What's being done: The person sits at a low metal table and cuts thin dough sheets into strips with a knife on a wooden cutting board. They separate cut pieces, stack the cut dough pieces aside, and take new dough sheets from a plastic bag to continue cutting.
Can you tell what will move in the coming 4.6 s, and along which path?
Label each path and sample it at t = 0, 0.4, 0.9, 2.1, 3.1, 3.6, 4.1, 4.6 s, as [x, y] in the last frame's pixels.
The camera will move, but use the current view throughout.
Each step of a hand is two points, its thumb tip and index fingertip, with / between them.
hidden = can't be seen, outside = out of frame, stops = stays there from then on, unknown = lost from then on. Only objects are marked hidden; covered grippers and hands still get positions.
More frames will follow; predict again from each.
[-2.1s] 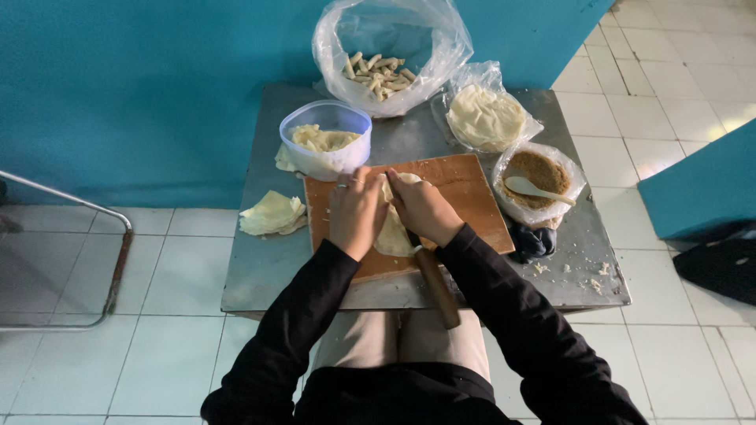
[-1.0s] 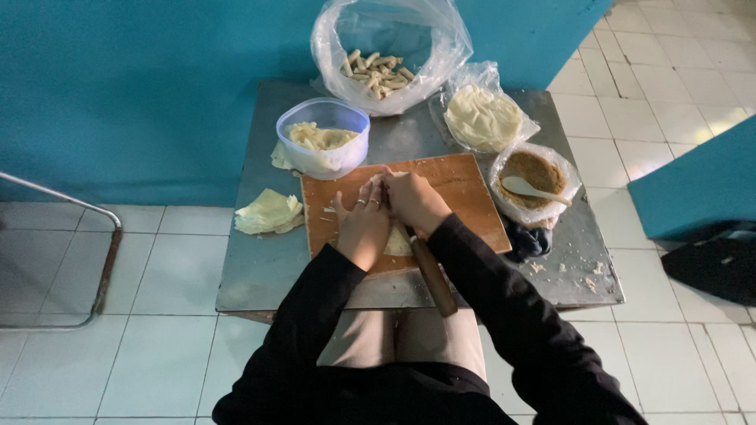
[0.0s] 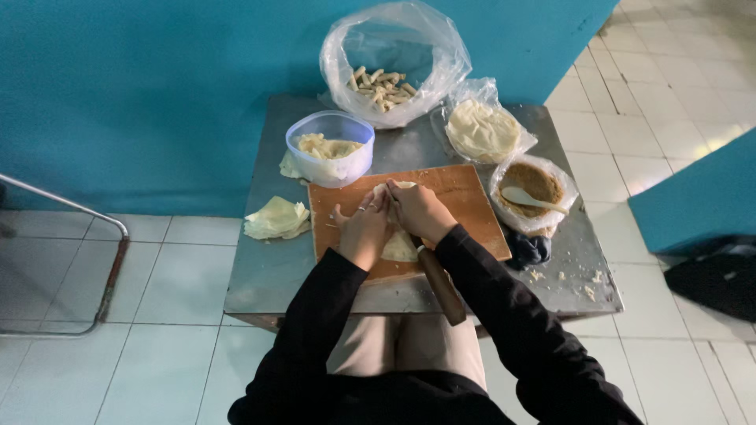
knife with wooden handle: [422, 249] [423, 253] [425, 255] [448, 295] [462, 335] [451, 324] [481, 328] [407, 246]
thin pale dough sheets: [397, 224] [397, 224] [396, 220] [408, 217] [404, 219] [400, 217] [396, 218] [356, 219]
left hand: [396, 226]/[389, 195] [401, 215]/[395, 190] [396, 222]/[386, 189] [409, 233]/[389, 190] [395, 212]/[381, 189] [384, 206]/[366, 185] [378, 202]/[366, 190] [362, 205]/[365, 188]
right hand: [389, 193]/[385, 178] [396, 198]/[393, 192] [395, 205]/[390, 188] [417, 236]/[408, 210] [424, 264]/[416, 236] [421, 266]/[413, 234] [437, 270]/[422, 241] [384, 203]/[382, 182]

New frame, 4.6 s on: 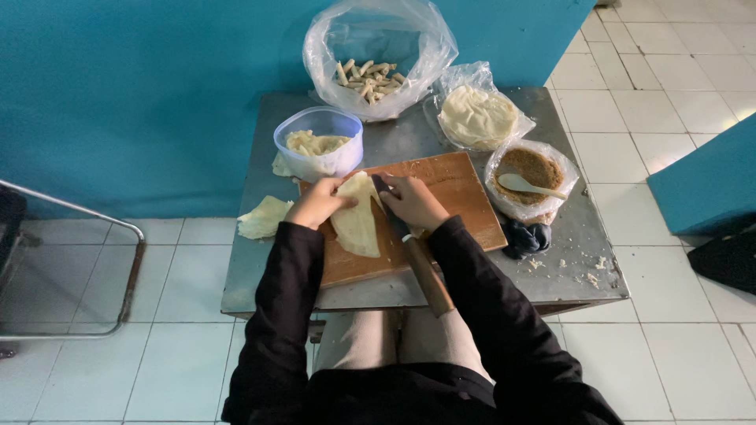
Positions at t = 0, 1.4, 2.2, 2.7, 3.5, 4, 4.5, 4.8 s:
knife with wooden handle: [408, 238] [461, 187] [461, 187] [461, 187] [461, 187] [461, 187] [461, 187] [466, 203]
thin pale dough sheets: [357, 214] [404, 195] [404, 203] [403, 205] [405, 206] [391, 183] [395, 212] [399, 208]
left hand: [361, 200]/[365, 182] [385, 198]/[385, 198] [383, 175]/[379, 168] [384, 178]/[379, 167] [397, 195]/[388, 173] [383, 205]/[389, 180] [382, 215]/[377, 199] [377, 207]/[363, 190]
right hand: [384, 197]/[381, 175] [415, 168]/[403, 163] [410, 194]/[412, 175] [407, 196]/[408, 177] [399, 195]/[396, 176] [401, 186]/[399, 168] [415, 204]/[426, 193] [447, 172]/[457, 174]

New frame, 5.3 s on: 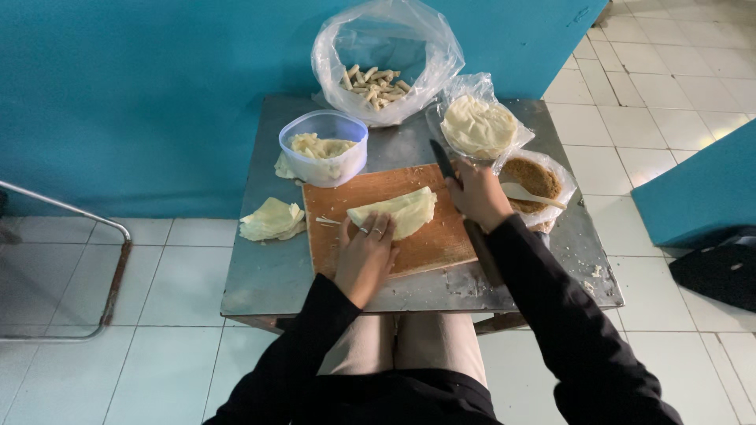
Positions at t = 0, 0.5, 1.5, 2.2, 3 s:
knife with wooden handle: [463, 210] [427, 268] [418, 257] [419, 258] [438, 286]
left hand: [396, 250]/[391, 218] [401, 251]/[393, 220] [391, 245]/[390, 217] [378, 234]/[392, 217] [384, 236]/[396, 224]
right hand: [447, 181]/[449, 171] [407, 223]/[418, 224] [400, 215]/[406, 216] [401, 217]/[406, 218] [417, 237]/[423, 240]

